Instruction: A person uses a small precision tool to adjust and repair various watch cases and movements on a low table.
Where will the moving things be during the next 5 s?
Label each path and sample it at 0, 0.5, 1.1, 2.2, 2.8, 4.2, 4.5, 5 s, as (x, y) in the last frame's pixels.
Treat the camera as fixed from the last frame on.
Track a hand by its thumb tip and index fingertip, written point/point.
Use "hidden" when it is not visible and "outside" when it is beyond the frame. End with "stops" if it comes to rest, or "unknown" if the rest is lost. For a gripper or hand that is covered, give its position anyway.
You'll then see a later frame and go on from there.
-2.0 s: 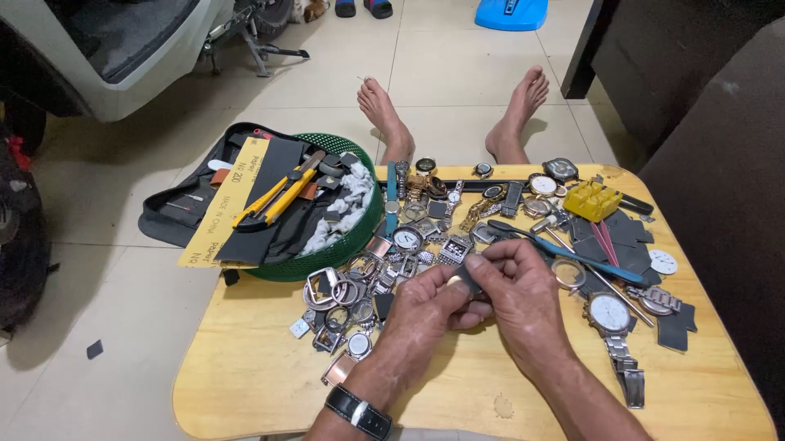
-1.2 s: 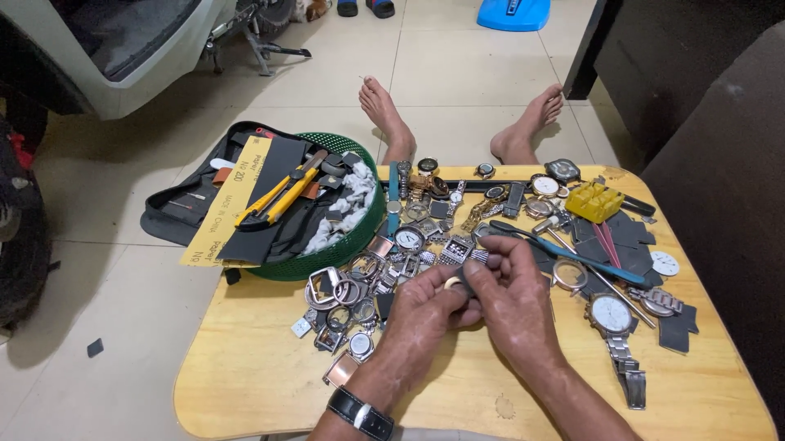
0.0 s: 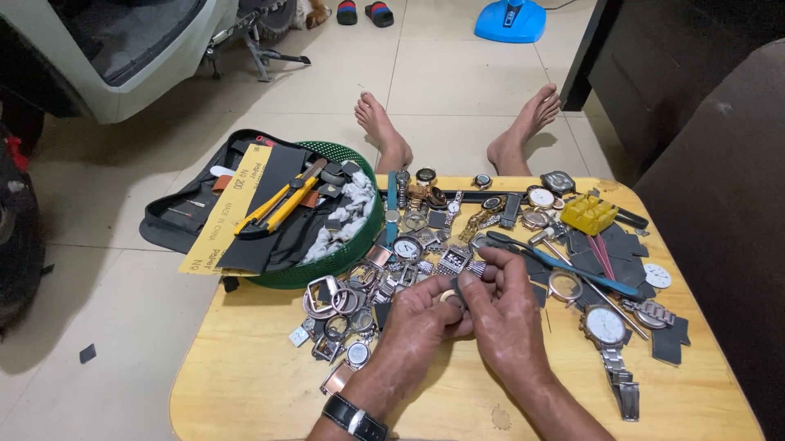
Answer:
gold-rimmed watch case with silver metal band: (450, 296) (459, 301) (449, 299) (458, 304) (454, 303) (454, 298) (457, 298) (458, 281)
small dark gray sandpaper piece: (460, 288) (479, 263) (463, 289) (477, 271) (476, 271) (477, 267) (488, 265) (495, 259)
left hand: (463, 311)/(474, 284) (464, 315)/(478, 295) (458, 312)/(470, 286) (462, 315)/(471, 289) (460, 311)/(471, 291) (458, 306)/(472, 285) (459, 308)/(473, 285) (452, 287)/(454, 274)
right hand: (466, 281)/(481, 252) (480, 264)/(487, 254) (469, 281)/(473, 250) (475, 271)/(484, 252) (465, 275)/(483, 254) (468, 278)/(465, 248) (476, 272)/(479, 247) (489, 266)/(500, 251)

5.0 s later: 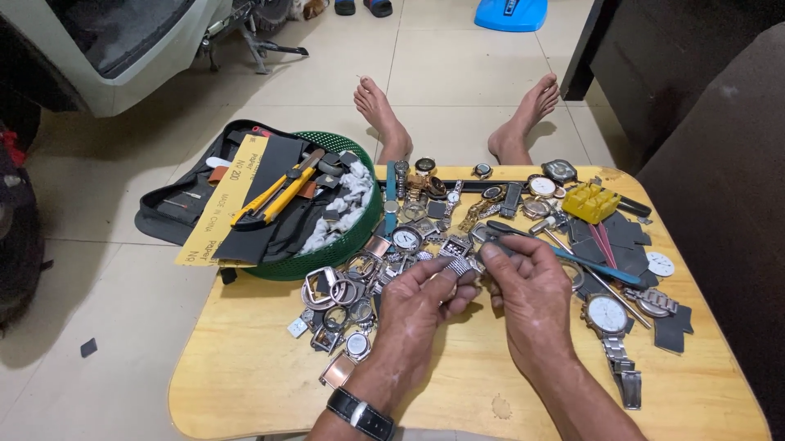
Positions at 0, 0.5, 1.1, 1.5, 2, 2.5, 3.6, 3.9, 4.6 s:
gold-rimmed watch case with silver metal band: (459, 269) (458, 285) (471, 292) (469, 294) (471, 290) (470, 294) (475, 291) (471, 290) (464, 290)
small dark gray sandpaper piece: (497, 247) (463, 270) (473, 268) (470, 272) (475, 261) (472, 270) (476, 261) (470, 261) (464, 262)
left hand: (452, 275)/(454, 262) (464, 295)/(464, 254) (461, 286)/(472, 292) (460, 282)/(473, 286) (465, 288)/(475, 293) (460, 285)/(473, 287) (465, 297)/(479, 282) (461, 292)/(473, 285) (456, 281)/(466, 272)
right hand: (490, 254)/(501, 239) (470, 269)/(476, 242) (473, 265)/(476, 257) (473, 267)/(482, 245) (479, 255)/(476, 246) (474, 264)/(482, 241) (480, 255)/(483, 246) (476, 255)/(481, 249) (467, 262)/(474, 248)

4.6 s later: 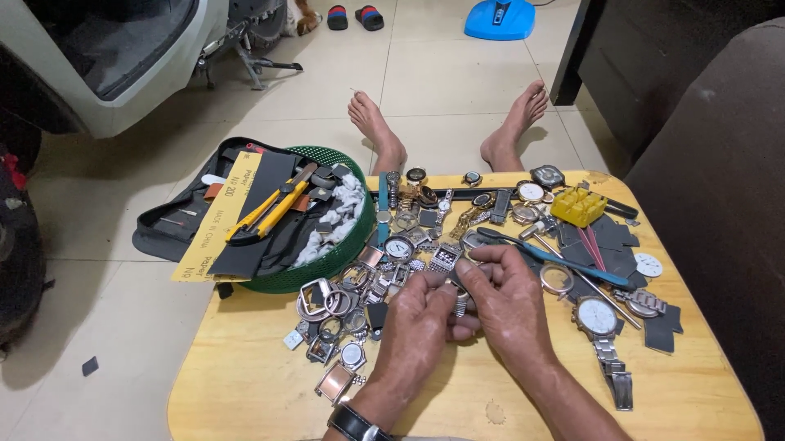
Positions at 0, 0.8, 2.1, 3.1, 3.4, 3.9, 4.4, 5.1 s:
left hand: (451, 291)/(461, 282) (452, 291)/(459, 290) (460, 299)/(475, 285) (469, 307)/(472, 291) (467, 307)/(468, 290) (466, 307)/(470, 285) (463, 305)/(472, 289) (454, 311)/(468, 284)
right hand: (462, 272)/(468, 257) (468, 271)/(475, 254) (474, 277)/(485, 272) (463, 274)/(465, 261) (473, 270)/(476, 256) (469, 272)/(480, 253) (467, 276)/(476, 248) (464, 279)/(476, 247)

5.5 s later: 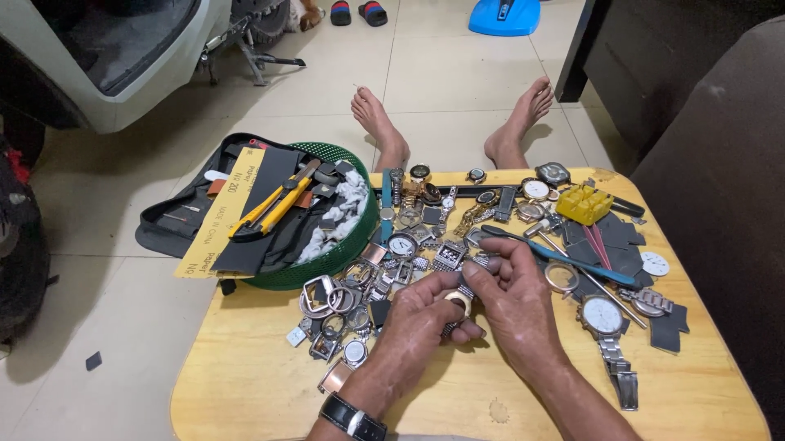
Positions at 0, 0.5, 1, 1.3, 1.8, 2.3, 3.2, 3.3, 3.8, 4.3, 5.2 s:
small dark gray sandpaper piece: (469, 269) (482, 257) (472, 266) (475, 264) (483, 259) (473, 265) (471, 267) (467, 268) (479, 262) stops
left hand: (457, 311)/(470, 283) (461, 319)/(470, 287) (457, 315)/(468, 282) (459, 315)/(467, 281) (461, 319)/(473, 285) (461, 314)/(473, 284) (458, 313)/(473, 279) (455, 313)/(471, 282) (460, 314)/(471, 284) (473, 303)/(473, 282) (472, 297)/(476, 297)
right hand: (468, 273)/(481, 244) (487, 255)/(489, 245) (474, 267)/(487, 239) (477, 266)/(491, 237) (487, 255)/(494, 243) (474, 267)/(485, 246) (473, 271)/(487, 239) (469, 279)/(483, 241) (478, 265)/(486, 244) (481, 258)/(488, 239) (485, 257)/(490, 244)

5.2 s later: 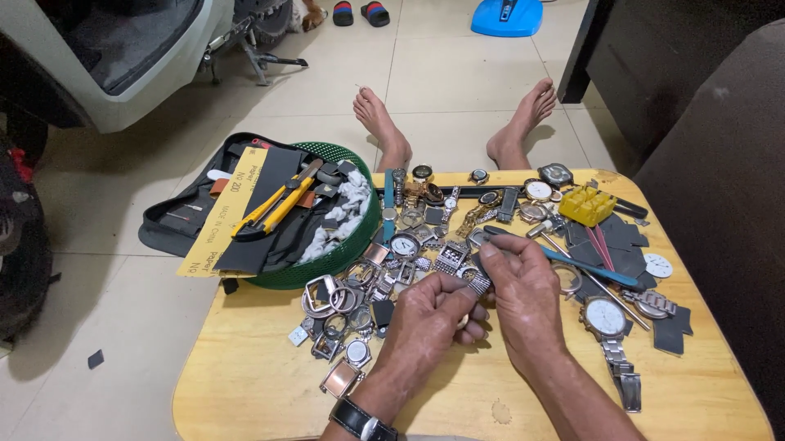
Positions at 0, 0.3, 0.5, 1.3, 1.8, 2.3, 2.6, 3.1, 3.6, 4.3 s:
gold-rimmed watch case with silver metal band: (472, 294) (472, 294) (467, 294) (466, 296) (463, 301) (467, 298) (469, 297) (459, 301) (449, 305) (459, 299)
small dark gray sandpaper piece: (482, 256) (483, 256) (473, 265) (477, 258) (466, 270) (477, 259) (482, 255) (463, 275) (466, 276) (475, 264)
left hand: (472, 296)/(476, 295) (472, 297)/(479, 293) (467, 295)/(474, 294) (464, 306)/(470, 284) (464, 307)/(473, 288) (465, 309)/(472, 284) (464, 311)/(469, 282) (464, 303)/(471, 284) (462, 313)/(473, 282) (464, 317)/(474, 288)
right hand: (485, 255)/(490, 243) (486, 254)/(486, 246) (477, 266)/(488, 238) (479, 257)/(487, 243) (469, 271)/(484, 239) (481, 257)/(486, 242) (487, 254)/(490, 242) (467, 274)/(484, 237) (458, 284)/(470, 233) (468, 272)/(482, 237)

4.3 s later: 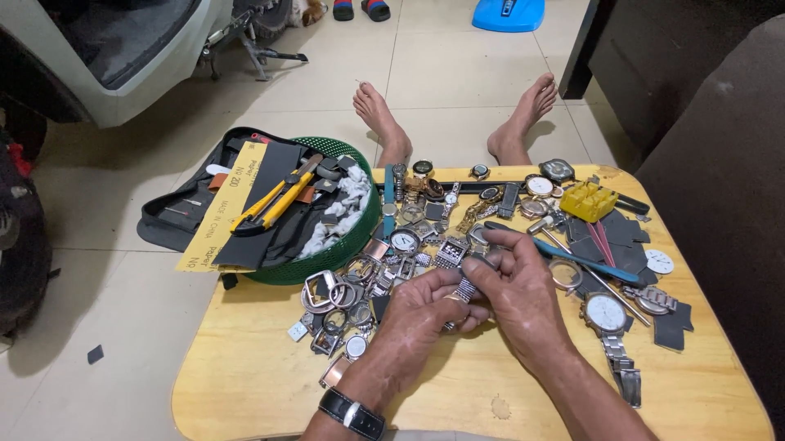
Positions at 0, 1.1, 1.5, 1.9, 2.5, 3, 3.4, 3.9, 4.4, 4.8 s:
right hand: (470, 268)/(484, 233) (482, 253)/(487, 244) (480, 256)/(487, 239) (472, 268)/(484, 237) (469, 268)/(483, 235) (468, 266)/(482, 245) (471, 262)/(482, 242) (457, 285)/(460, 259) (472, 260)/(484, 238) (468, 269)/(484, 237)

